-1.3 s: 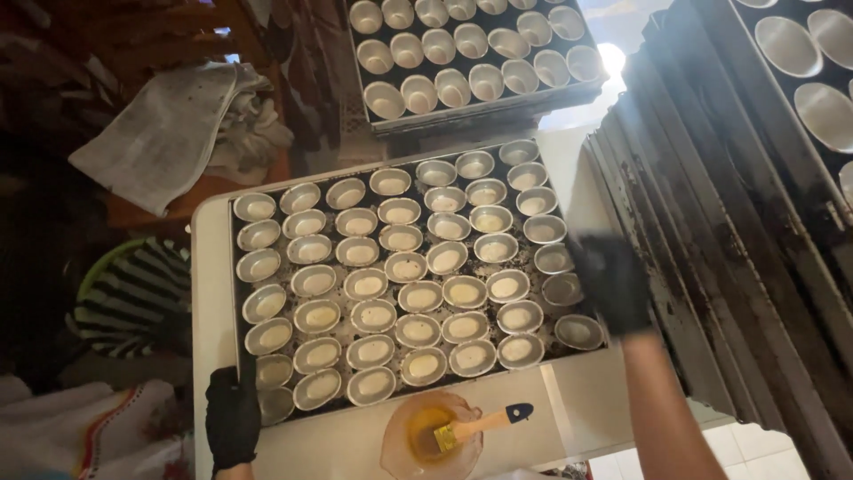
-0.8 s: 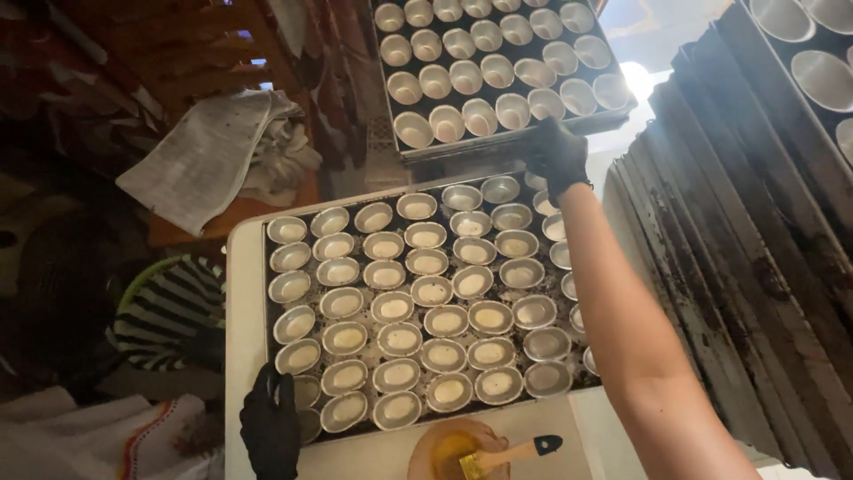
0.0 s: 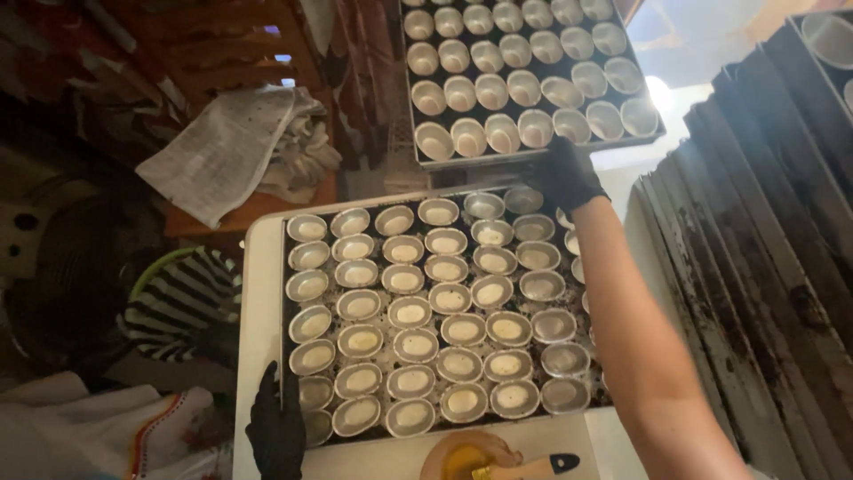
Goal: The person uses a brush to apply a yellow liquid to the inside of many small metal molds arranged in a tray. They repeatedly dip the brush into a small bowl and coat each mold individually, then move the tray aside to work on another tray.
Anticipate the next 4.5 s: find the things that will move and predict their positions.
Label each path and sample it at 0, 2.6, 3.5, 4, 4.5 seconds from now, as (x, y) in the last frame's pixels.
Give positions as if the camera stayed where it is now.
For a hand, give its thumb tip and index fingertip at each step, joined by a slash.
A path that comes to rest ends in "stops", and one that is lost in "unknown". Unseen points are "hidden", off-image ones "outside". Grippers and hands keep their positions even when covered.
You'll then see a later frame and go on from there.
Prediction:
baking tray of oval metal molds: (522, 60) (490, 308) (458, 300) (453, 324) (452, 322)
left hand: (290, 379)/(276, 364) (379, 441)/(388, 423) outside/(336, 478) (275, 462)/(272, 438) outside/(371, 470)
right hand: (526, 170)/(541, 149) (675, 290)/(677, 309) (646, 289)/(628, 283) (674, 340)/(662, 332) outside/(563, 471)

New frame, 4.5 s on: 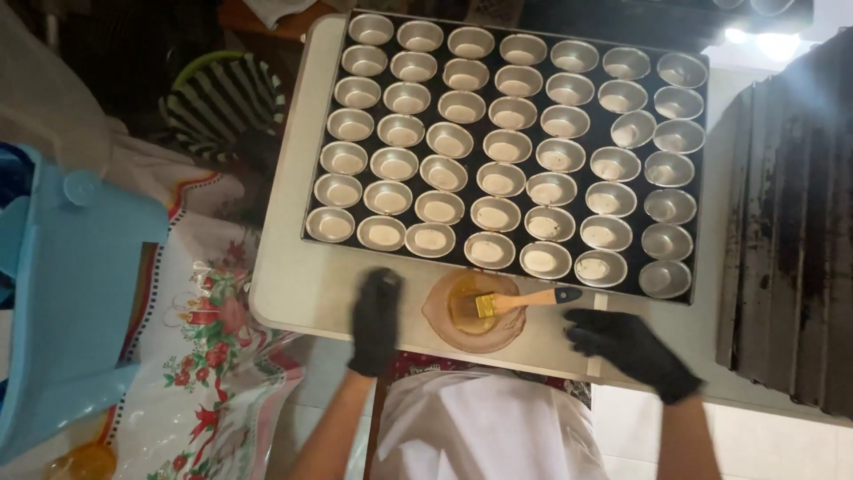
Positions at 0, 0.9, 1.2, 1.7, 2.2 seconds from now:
wooden-handled pastry brush: (517, 301) (516, 304) (524, 308) (518, 318) (523, 334)
left hand: (390, 280)/(386, 269) (432, 305)/(440, 286) (432, 297)/(441, 279) (389, 279)/(387, 268) (296, 235)/(314, 234)
right hand: (575, 336)/(562, 320) (542, 294)/(543, 297) (566, 298)/(562, 296) (554, 313)/(547, 306) (566, 363)/(551, 347)

